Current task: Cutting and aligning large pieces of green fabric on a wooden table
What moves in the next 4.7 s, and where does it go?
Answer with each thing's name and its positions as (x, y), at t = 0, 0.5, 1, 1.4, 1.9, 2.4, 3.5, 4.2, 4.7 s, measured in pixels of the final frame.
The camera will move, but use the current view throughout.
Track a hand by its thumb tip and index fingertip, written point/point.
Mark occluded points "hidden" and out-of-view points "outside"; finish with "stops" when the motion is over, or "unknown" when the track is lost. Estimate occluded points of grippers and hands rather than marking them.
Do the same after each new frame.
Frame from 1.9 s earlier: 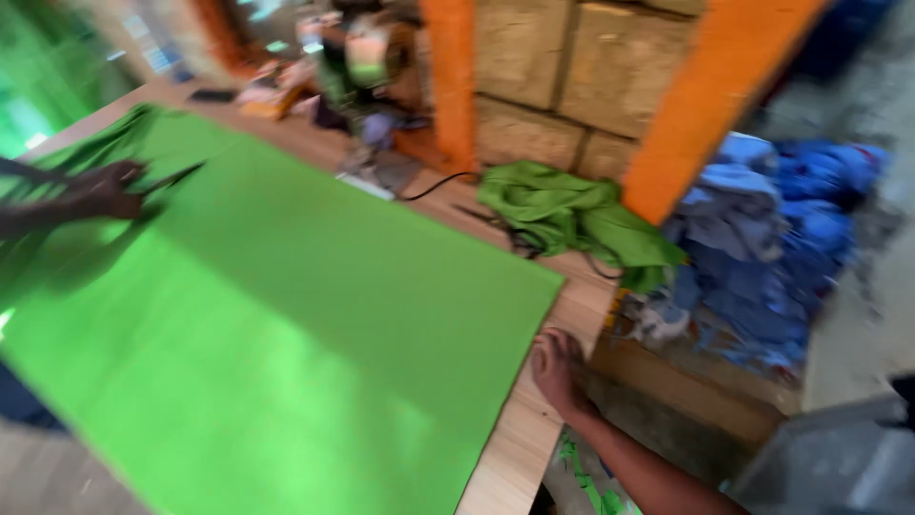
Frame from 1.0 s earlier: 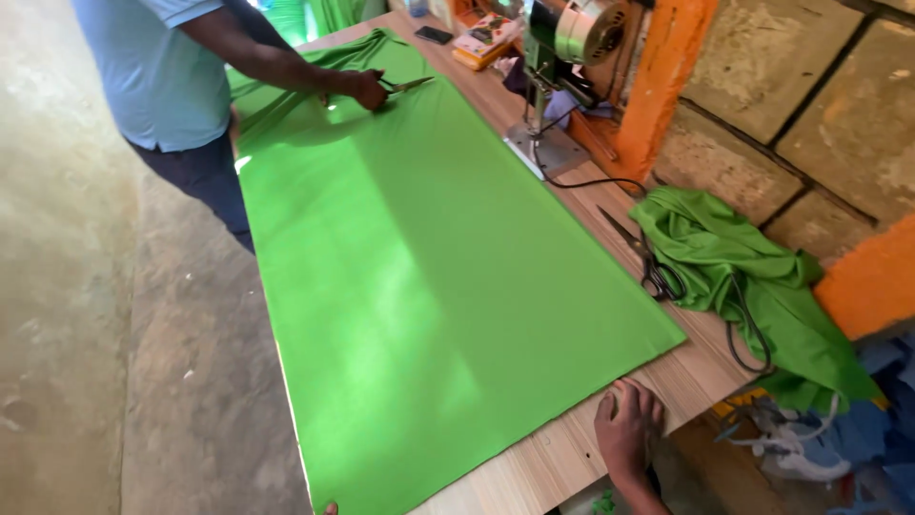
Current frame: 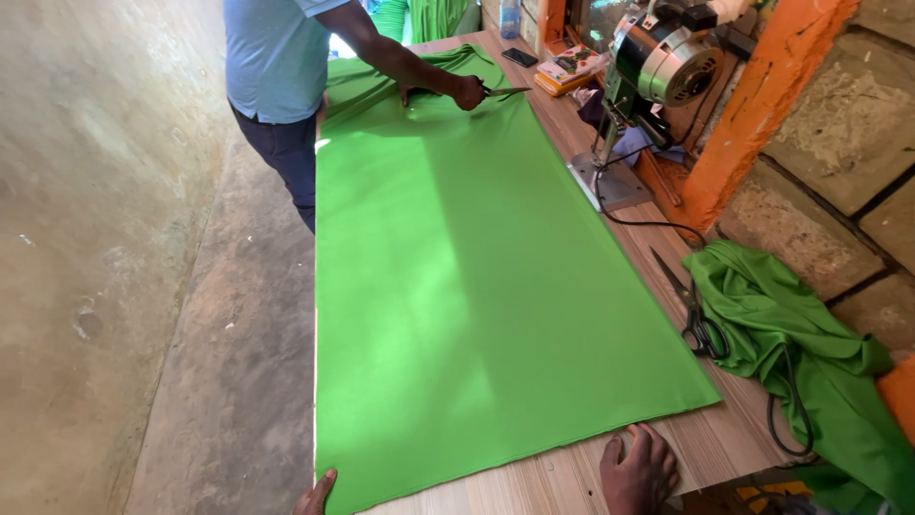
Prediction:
long green fabric sheet: (415, 69) (415, 69) (415, 69) (415, 69) (415, 69) (415, 69) (415, 69) (198, 387) outside
right hand: (618, 442)/(629, 430) (622, 440)/(631, 429) (623, 441)/(631, 429) (618, 442)/(630, 431) (611, 448)/(622, 431) outside/(536, 494) (518, 514)/(541, 487) outside outside

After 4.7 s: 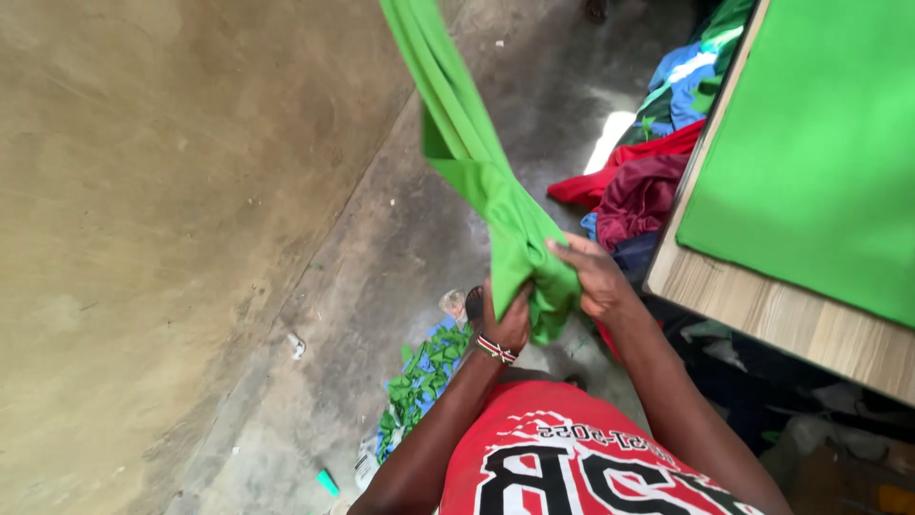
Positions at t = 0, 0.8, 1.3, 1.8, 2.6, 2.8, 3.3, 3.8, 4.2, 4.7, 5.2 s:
long green fabric sheet: (479, 164) (583, 157) (503, 151) (548, 130) (650, 46) (656, 66) (604, 143) (617, 138) (621, 157) (665, 155) (606, 106)
left hand: (514, 274)/(513, 262) (516, 321)/(514, 309) (288, 246)/(272, 215) (388, 248)/(376, 231) (602, 184)/(566, 167) (575, 217)/(577, 207) (482, 195)/(490, 178) (580, 260)/(582, 250) (562, 277)/(566, 262) (399, 218)/(399, 217) (596, 271)/(582, 255)
right hand: (553, 236)/(537, 229) (561, 234)/(560, 218) (590, 297)/(581, 290) (595, 295)/(579, 280) (595, 292)/(612, 309) (608, 290)/(608, 300) (800, 276)/(810, 281) (589, 300)/(591, 297) (633, 302)/(636, 299) (907, 326)/outside (625, 301)/(631, 305)

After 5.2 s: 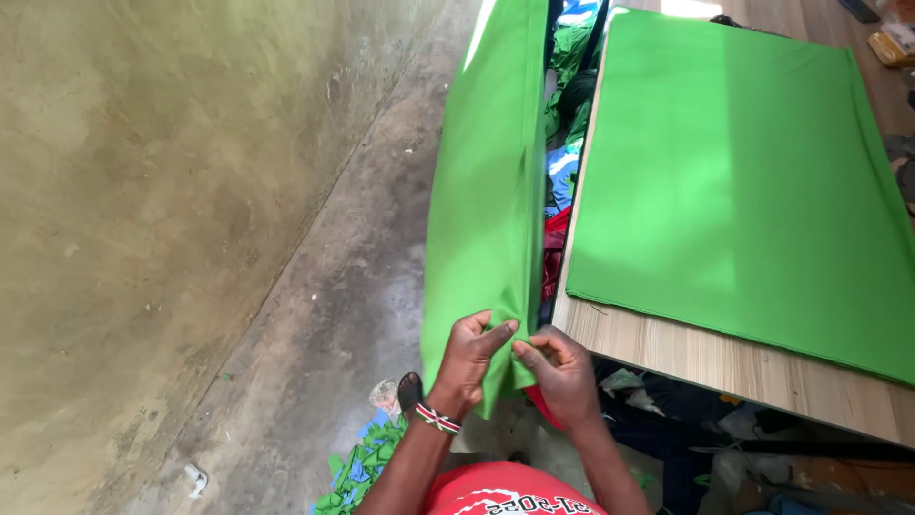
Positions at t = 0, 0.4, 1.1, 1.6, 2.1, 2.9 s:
long green fabric sheet: (489, 186) (506, 181) (534, 212) (516, 178) (504, 214) (498, 211)
left hand: (504, 321)/(492, 311) (509, 340)/(505, 340) (455, 312)/(456, 314) (525, 328)/(523, 323) (516, 321)/(517, 319) (498, 320)/(505, 315)
right hand: (534, 345)/(539, 348) (510, 360)/(514, 365) (610, 329)/(611, 328) (534, 342)/(539, 342) (523, 334)/(523, 323) (506, 338)/(505, 336)

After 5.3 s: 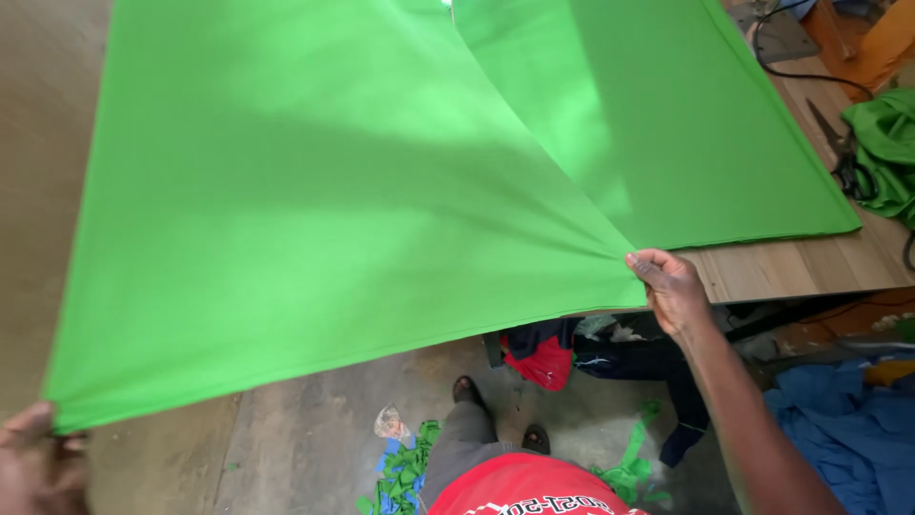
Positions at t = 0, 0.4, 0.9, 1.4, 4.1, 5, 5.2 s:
long green fabric sheet: (315, 200) (492, 161) (588, 107) (635, 114) (661, 161) (651, 121) (665, 113)
left hand: (29, 405)/(49, 414) (309, 360)/(305, 359) (413, 257)/(410, 258) (464, 241)/(464, 244) (494, 257)/(484, 255) (602, 223)/(575, 200) (604, 222)/(577, 199)
right hand: (634, 260)/(633, 260) (736, 240)/(745, 241) (804, 195)/(809, 201) (828, 181)/(835, 187) unknown

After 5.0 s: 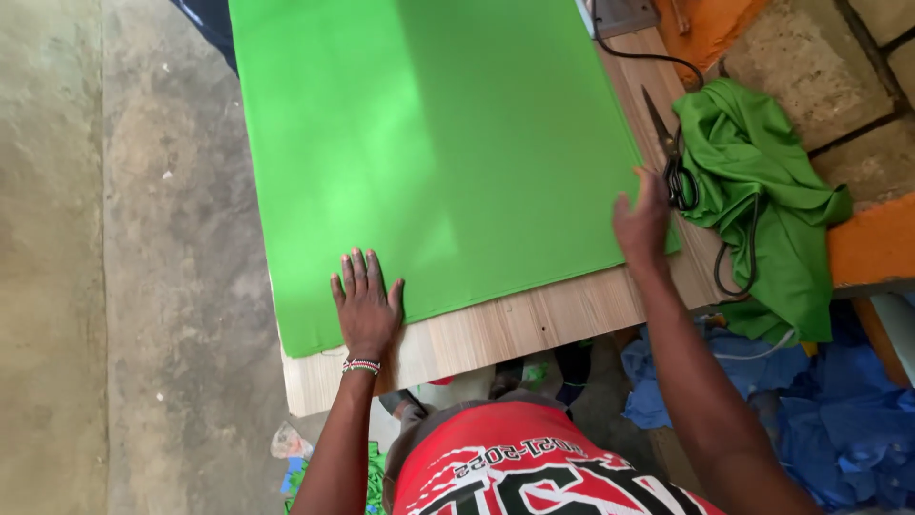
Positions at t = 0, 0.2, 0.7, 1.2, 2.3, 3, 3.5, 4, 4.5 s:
long green fabric sheet: (443, 150) (444, 147) (439, 123) (430, 122) (431, 108) (415, 97) (411, 92) (408, 79) (400, 74)
left hand: (404, 280)/(372, 253) (407, 279)/(375, 251) (407, 277)/(375, 250) (400, 280)/(370, 253) (399, 279)/(371, 249) (452, 222)/(437, 203) (589, 127)/(579, 112) (593, 45)/(566, 30) (564, 33)/(547, 29)
right hand: (626, 199)/(637, 171) (582, 179)/(597, 148) (620, 201)/(632, 181) (643, 221)/(682, 202) (651, 223)/(679, 206) (612, 152)/(621, 129) (606, 145)/(613, 122) (617, 146)/(609, 132) (618, 146)/(608, 135)

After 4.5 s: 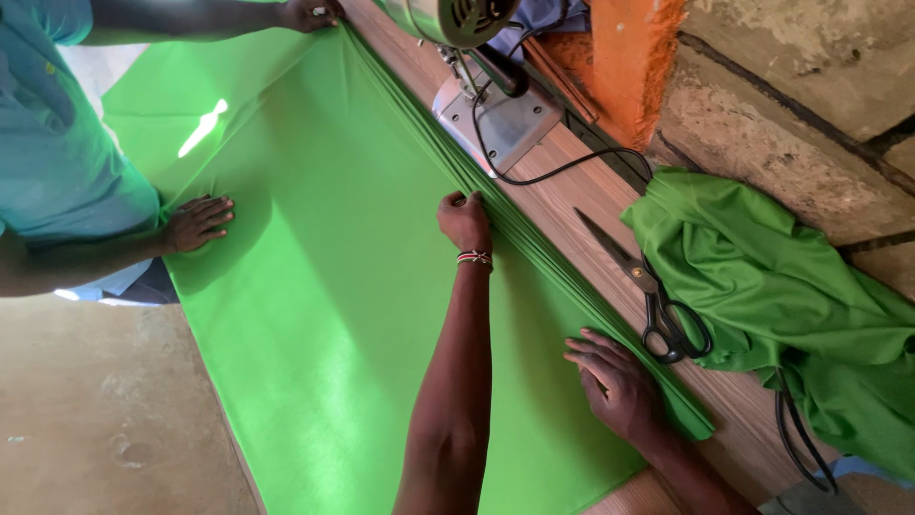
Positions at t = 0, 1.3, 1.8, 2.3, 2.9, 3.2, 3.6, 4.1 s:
long green fabric sheet: (365, 265) (377, 275) (381, 284) stops
left hand: (479, 193)/(463, 192) (606, 335)/(589, 305) (706, 450)/(694, 385) outside outside outside outside outside
right hand: (585, 363)/(565, 354) (616, 394)/(602, 383) (604, 408)/(586, 394) (580, 426)/(573, 390) (601, 456)/(584, 424) outside outside outside

